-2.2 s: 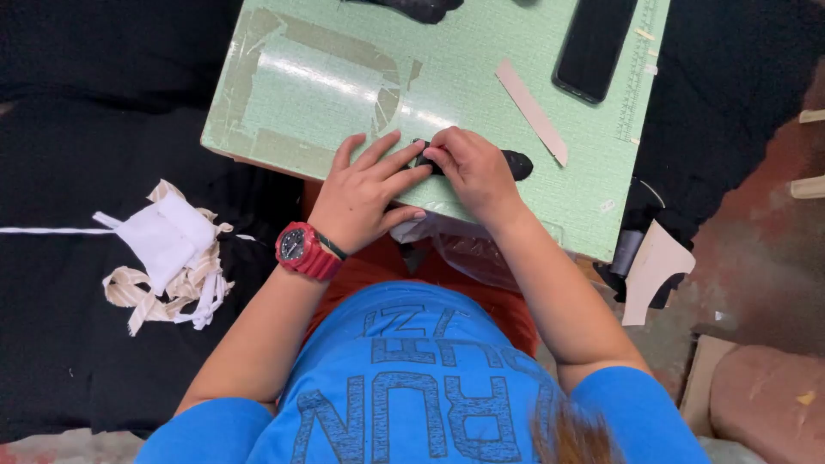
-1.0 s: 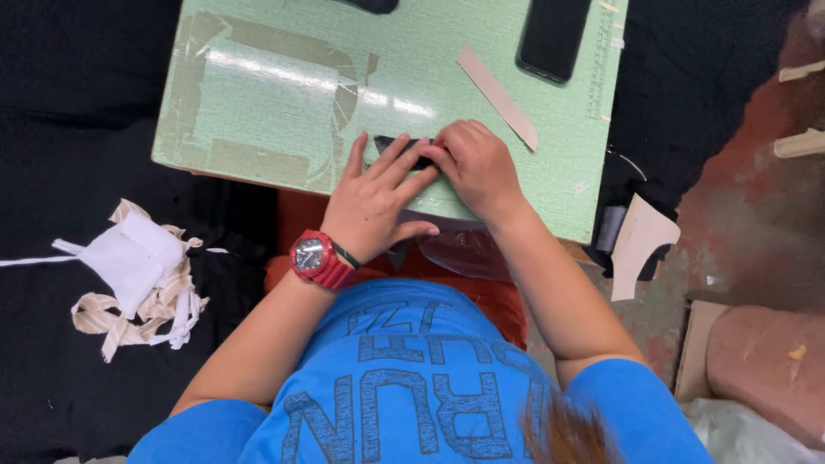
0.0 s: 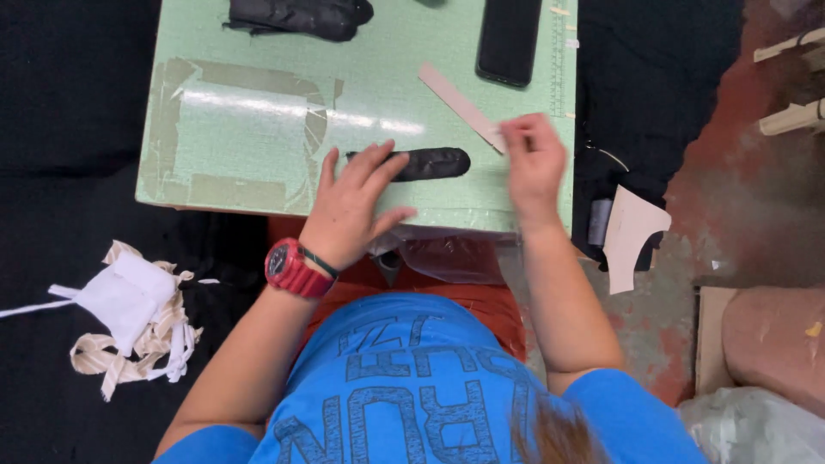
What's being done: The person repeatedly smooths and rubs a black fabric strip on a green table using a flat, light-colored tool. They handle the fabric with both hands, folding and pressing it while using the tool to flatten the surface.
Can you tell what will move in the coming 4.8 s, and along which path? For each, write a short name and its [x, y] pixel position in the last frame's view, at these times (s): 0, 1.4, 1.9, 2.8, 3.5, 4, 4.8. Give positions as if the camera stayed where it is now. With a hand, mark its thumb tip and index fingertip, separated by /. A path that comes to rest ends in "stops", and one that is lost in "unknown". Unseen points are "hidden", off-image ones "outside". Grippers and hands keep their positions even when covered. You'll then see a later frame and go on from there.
black fabric strip: [412, 164] outside outside outside hidden hidden hidden
black fabric strip: hidden outside outside [396, 128] [432, 186] [441, 185] [435, 198]
short red marking pencil: [518, 134] [536, 135] [536, 139] hidden hidden hidden hidden
left hand: [415, 211]/[407, 157] outside outside [405, 147]/[401, 90] [396, 193]/[408, 173] [417, 228]/[411, 193] [403, 211]/[388, 203]
right hand: [507, 116]/[505, 133] [522, 125]/[522, 134] [531, 132]/[524, 125] [416, 134]/[432, 133] [471, 205]/[481, 179] [485, 197]/[488, 187] [482, 200]/[482, 197]

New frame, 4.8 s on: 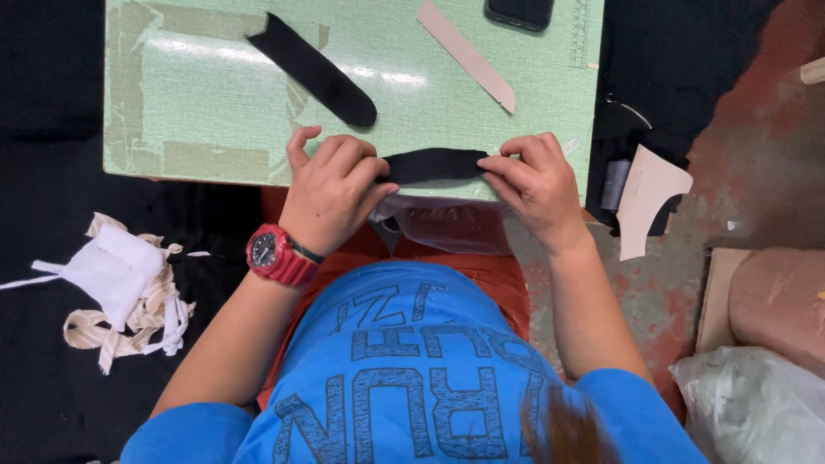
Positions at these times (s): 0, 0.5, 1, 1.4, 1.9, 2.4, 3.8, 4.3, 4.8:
black fabric strip: [432, 165] [430, 162] [427, 161] [452, 167] [539, 148] hidden [457, 152] [451, 156] [433, 157]
short red marking pencil: hidden hidden [514, 151] hidden hidden hidden hidden [526, 87] [515, 120]
left hand: [397, 180]/[379, 171] [382, 159]/[365, 172] [377, 160]/[360, 146] [410, 166]/[407, 169] [497, 149]/[495, 148] [588, 157]/[592, 162] [410, 144]/[425, 151] [417, 181]/[444, 159] [406, 162]/[406, 142]
right hand: [485, 167]/[485, 163] [481, 158]/[490, 157] [481, 154]/[496, 146] [479, 160]/[474, 147] [582, 145]/[586, 144] [549, 170]/[542, 170] [494, 156]/[511, 155] [491, 97]/[511, 88] [457, 165]/[463, 153]

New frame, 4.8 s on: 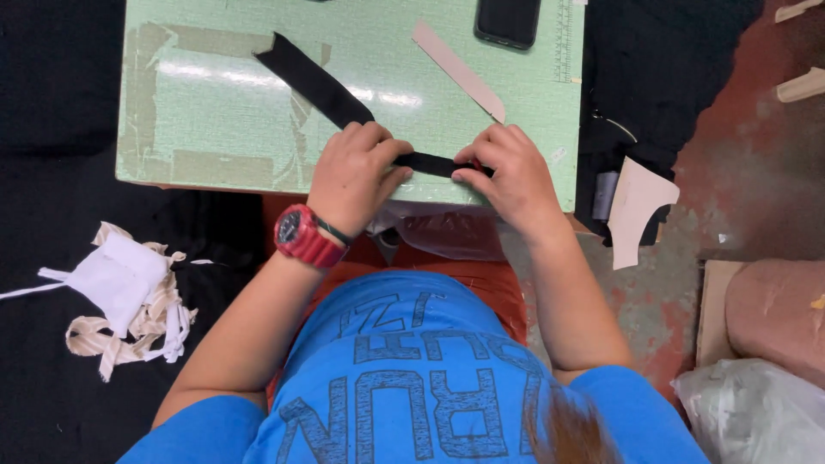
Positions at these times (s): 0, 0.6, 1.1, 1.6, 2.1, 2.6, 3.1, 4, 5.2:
black fabric strip: [431, 164] [437, 165] [435, 161] [440, 160] [508, 160] [536, 160] [563, 154] [448, 154] [438, 128]
flat beige cardboard template: [459, 71] [459, 71] [459, 71] [459, 71] [459, 71] [459, 71] [459, 71] [459, 71] [450, 99]
short red marking pencil: [506, 129] [494, 167] [512, 160] [528, 153] [595, 158] hidden hidden hidden hidden
left hand: [405, 169]/[405, 150] [405, 157]/[393, 155] [403, 152]/[392, 156] [400, 160]/[384, 144] [462, 157]/[447, 152] [498, 155]/[479, 148] [564, 159]/[550, 152] [415, 141]/[421, 141] [444, 160]/[430, 138]
right hand: [454, 171]/[458, 159] [459, 179]/[476, 168] [468, 164]/[481, 166] [489, 169]/[516, 160] [548, 174]/[581, 161] [578, 167]/[586, 170] [558, 166]/[561, 172] [480, 160]/[497, 167] [482, 123]/[496, 125]

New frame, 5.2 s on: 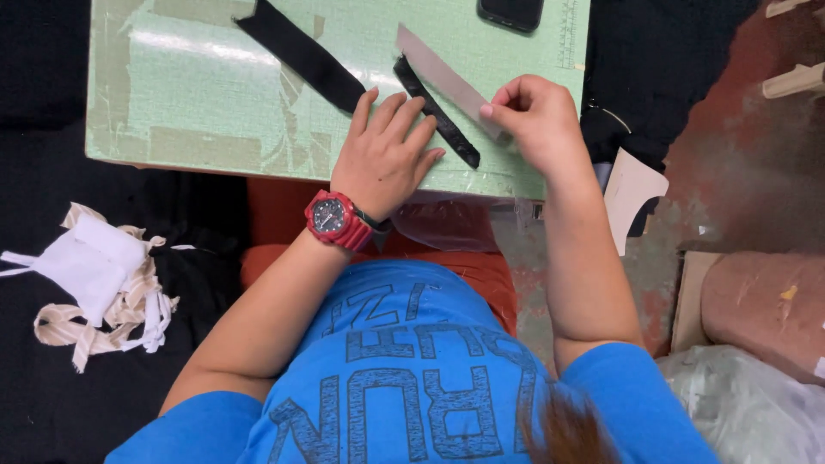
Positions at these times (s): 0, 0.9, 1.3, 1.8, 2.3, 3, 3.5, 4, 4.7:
black fabric strip: [437, 113] [435, 122] [433, 118] [433, 118] [432, 118] [429, 117] [432, 120] [426, 115] [420, 113]
flat beige cardboard template: [449, 82] [436, 105] [434, 99] [435, 101] [435, 101] [432, 97] [436, 101] [406, 66] hidden
short red marking pencil: hidden [496, 140] [493, 137] [496, 136] [490, 141] [473, 148] [519, 76] [413, 57] [403, 64]
right hand: [482, 109]/[496, 112] [461, 149]/[481, 145] [457, 146]/[478, 142] [461, 149]/[479, 131] [473, 145]/[470, 141] [461, 148]/[463, 152] [521, 56]/[511, 72] [403, 48]/[401, 64] [390, 60]/[394, 74]

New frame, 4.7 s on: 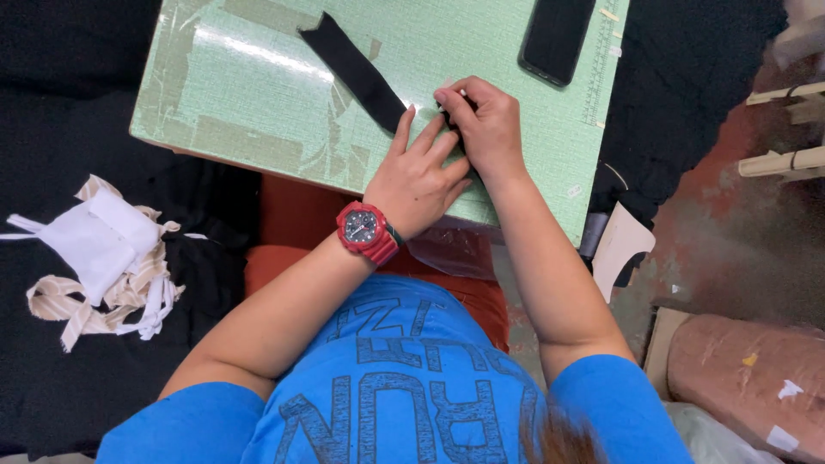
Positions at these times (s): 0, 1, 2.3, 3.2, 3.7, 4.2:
black fabric strip: [459, 144] [497, 185] [489, 175] [484, 178] [490, 173] [486, 171]
short red marking pencil: [451, 98] [600, 151] hidden hidden [521, 167] [514, 164]
left hand: [467, 177]/[459, 162] [473, 186]/[476, 176] [482, 236]/[503, 192] [439, 232]/[453, 189] [460, 230]/[481, 185] [457, 227]/[481, 184]
right hand: [440, 92]/[441, 105] [591, 143]/[596, 140] [503, 177]/[512, 177] [477, 163]/[489, 163] [508, 168]/[511, 164] [491, 166]/[517, 171]

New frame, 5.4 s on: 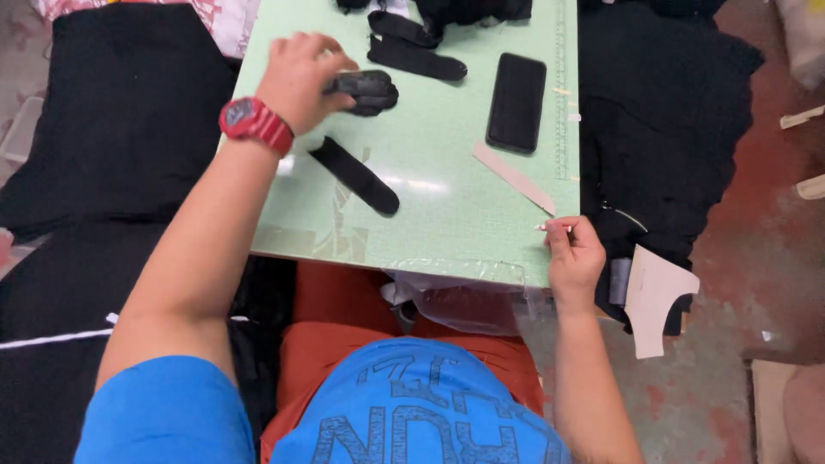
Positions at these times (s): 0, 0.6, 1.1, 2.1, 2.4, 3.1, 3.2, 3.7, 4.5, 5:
black fabric strip: [357, 177] [397, 203] [434, 234] [421, 235] [421, 235] [469, 243] [492, 239] [547, 242] [545, 243] [566, 252]
short red marking pencil: [554, 227] hidden hidden hidden hidden hidden hidden [594, 249] [591, 257] [605, 269]
left hand: [353, 101]/[356, 71] [411, 223]/[407, 215] [410, 245]/[408, 241] [387, 235]/[374, 239] [389, 239]/[370, 236] [445, 240]/[430, 238] [467, 235]/[452, 232] [527, 237]/[532, 229] [515, 237]/[520, 240] [557, 250]/[558, 253]
right hand: [552, 221]/[547, 229] [490, 225]/[480, 208] [460, 239]/[469, 239] [459, 231]/[475, 235] [455, 233]/[462, 217] [499, 249]/[501, 245] [525, 248]/[529, 240] [573, 241]/[582, 235] [572, 242]/[583, 240] [589, 259]/[596, 256]

